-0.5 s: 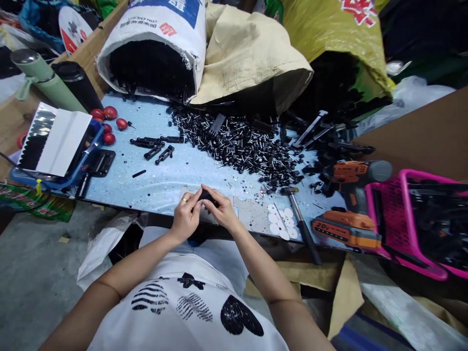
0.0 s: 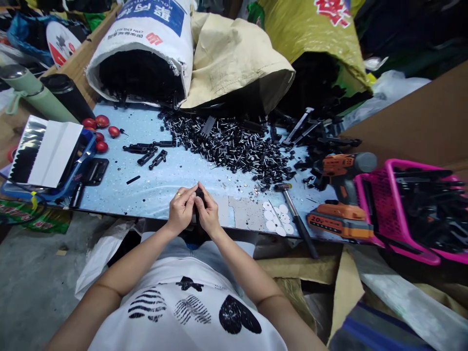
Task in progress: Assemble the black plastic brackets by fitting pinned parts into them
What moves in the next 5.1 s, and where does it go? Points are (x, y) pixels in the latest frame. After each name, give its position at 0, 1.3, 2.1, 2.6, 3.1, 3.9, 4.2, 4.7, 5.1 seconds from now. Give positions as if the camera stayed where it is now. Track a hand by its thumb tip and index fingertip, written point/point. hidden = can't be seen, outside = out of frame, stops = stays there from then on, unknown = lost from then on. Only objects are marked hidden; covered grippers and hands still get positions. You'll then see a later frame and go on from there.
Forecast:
black plastic slotted bracket: (199, 198) (218, 199) (223, 224) (229, 221) (321, 220) outside (236, 192) (206, 197) (212, 194)
short black plastic link: hidden (208, 216) (200, 229) (205, 229) (295, 202) hidden hidden hidden hidden
short black plastic link: (133, 149) (133, 149) (133, 149) (133, 149) (133, 149) (133, 149) (133, 149) (137, 150) (160, 161)
left hand: (194, 195)/(199, 186) (208, 210)/(205, 226) (181, 229)/(167, 244) (199, 234)/(186, 248) (215, 220)/(213, 205) (202, 209)/(201, 200) (179, 180)/(178, 171) (140, 154)/(140, 150) (160, 161)/(162, 165)
right hand: (197, 198)/(196, 183) (217, 209)/(215, 180) (232, 220)/(233, 212) (217, 226)/(220, 212) (317, 216)/(331, 213) outside (228, 198)/(237, 184) (202, 201)/(204, 191) (210, 181)/(207, 174)

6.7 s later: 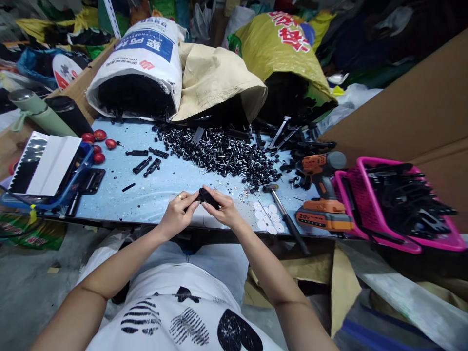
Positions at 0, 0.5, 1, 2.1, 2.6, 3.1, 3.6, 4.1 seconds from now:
black plastic slotted bracket: (209, 199) (208, 192) (201, 193) (194, 202) (194, 202) (195, 205) (192, 205) (185, 208)
long black plastic arm: hidden hidden hidden hidden (286, 136) (289, 149) (222, 211) (214, 217)
left hand: (197, 203)/(203, 192) (200, 193)/(205, 181) (193, 191)/(200, 180) (176, 207)/(175, 197) (178, 208)/(176, 198) (195, 209)/(197, 200) (193, 208)/(196, 201) (207, 224)/(202, 205)
right hand: (203, 204)/(201, 187) (207, 197)/(207, 177) (197, 200)/(203, 177) (271, 140)/(285, 136) (271, 149)/(289, 146) (286, 153)/(282, 156) (227, 217)/(229, 212) (214, 222)/(218, 217)

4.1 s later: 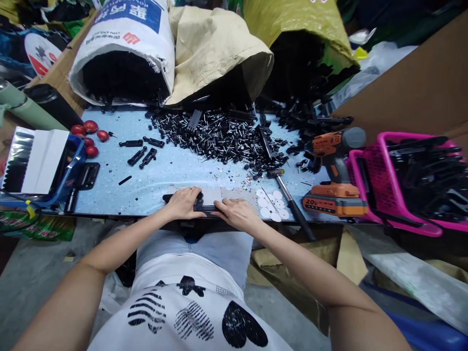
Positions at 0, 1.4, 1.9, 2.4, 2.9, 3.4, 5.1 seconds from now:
black plastic slotted bracket: (183, 199) (191, 194) (192, 194) (192, 195) (197, 195) (192, 242) (212, 292)
long black plastic arm: (214, 208) (219, 199) (219, 199) (225, 197) (219, 198) (215, 256) hidden
left hand: (206, 215)/(201, 195) (172, 185)/(174, 186) (177, 192)/(178, 190) (207, 206)/(204, 188) (200, 204)/(200, 190) (184, 219)/(185, 233) unknown
right hand: (214, 212)/(218, 207) (218, 151)/(218, 149) (210, 184)/(210, 184) (210, 202)/(208, 190) (215, 204)/(222, 194) (220, 239)/(223, 236) (227, 250)/(207, 229)

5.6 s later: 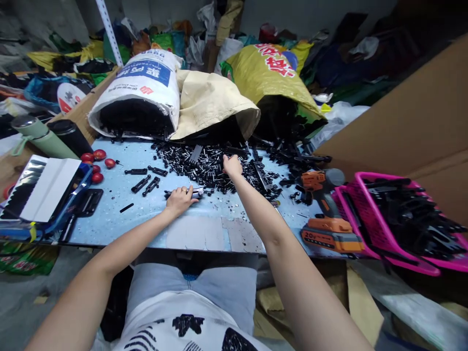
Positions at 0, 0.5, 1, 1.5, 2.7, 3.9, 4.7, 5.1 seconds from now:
black plastic slotted bracket: hidden hidden (217, 229) (206, 227) (196, 233) (186, 228) (183, 234) (185, 233)
short black plastic link: (136, 172) (139, 173) (167, 198) (190, 220) hidden hidden hidden hidden
long black plastic arm: (260, 176) (260, 176) (260, 176) (260, 176) (258, 175) (218, 238) stops
left hand: (198, 202)/(193, 188) (137, 173)/(138, 169) (170, 201)/(172, 195) (194, 221)/(195, 208) (192, 238)/(193, 221) (200, 232)/(204, 221) (205, 248)/(201, 230) (210, 250)/(206, 232)
right hand: (226, 156)/(231, 158) (223, 162)/(227, 163) (220, 237)/(218, 221) (203, 217)/(198, 203) (251, 178)/(256, 172) (219, 246)/(219, 239) stops

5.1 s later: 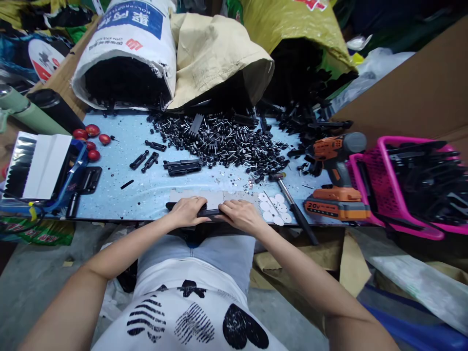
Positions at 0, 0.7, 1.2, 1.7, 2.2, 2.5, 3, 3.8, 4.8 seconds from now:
black plastic slotted bracket: (186, 207) (203, 202) (203, 202) (203, 203) (201, 203) (201, 201) (202, 204) (200, 205) (204, 206)
long black plastic arm: (217, 212) (231, 213) (231, 213) (231, 213) (231, 213) (231, 213) (231, 213) (231, 213) (239, 212)
hammer with black grip: (295, 207) (295, 207) (295, 207) (295, 207) (295, 207) (295, 207) (290, 199) (276, 192) (296, 208)
small metal pin: hidden (210, 167) (180, 191) (186, 198) hidden hidden hidden hidden hidden
small metal pin: hidden hidden (227, 184) (219, 202) hidden hidden hidden hidden hidden
left hand: (211, 220)/(208, 204) (207, 174)/(209, 169) (186, 195)/(185, 191) (186, 196)/(183, 193) (195, 215)/(189, 220) (195, 212)/(191, 217) (214, 223)/(208, 201) (208, 219)/(207, 202) (202, 192)/(191, 196)
right hand: (218, 215)/(222, 209) (237, 165)/(234, 165) (229, 183)/(229, 181) (224, 204)/(218, 203) (187, 210)/(180, 199) (188, 209)/(182, 199) (290, 203)/(294, 203) (273, 197)/(278, 205) (206, 213)/(209, 192)

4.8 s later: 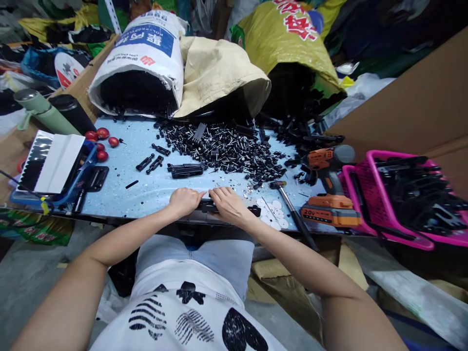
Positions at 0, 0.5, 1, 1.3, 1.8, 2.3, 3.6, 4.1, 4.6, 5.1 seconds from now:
black plastic slotted bracket: (186, 170) (186, 170) (186, 170) (186, 170) (186, 171) (189, 159) stops
black plastic slotted bracket: (205, 206) (195, 212) (191, 272) (198, 285) (193, 198) (187, 171) stops
black plastic slotted bracket: hidden hidden hidden hidden hidden (215, 148) (209, 196) (206, 198) (203, 201) (203, 200)
short black plastic link: (161, 149) (161, 149) (161, 149) (161, 149) (161, 149) (159, 149) (192, 192) (193, 200) (193, 208) hidden
long black plastic arm: (238, 211) (218, 215) (211, 263) hidden hidden hidden hidden hidden hidden hidden
left hand: (204, 192)/(193, 197) (199, 207)/(188, 209) (176, 258)/(182, 265) (171, 279)/(194, 266) (201, 209)/(205, 194) (176, 154)/(180, 150) (192, 193)/(194, 184) (193, 191)/(196, 180) (192, 200)/(187, 187) (196, 202)/(204, 197)
right hand: (207, 212)/(210, 194) (218, 224)/(231, 216) (216, 252)/(218, 258) (221, 273)/(204, 262) (201, 171)/(201, 167) (216, 149)/(221, 146) (208, 184)/(204, 176) (199, 196)/(199, 178) (222, 167)/(223, 159) (274, 130)/(280, 125)

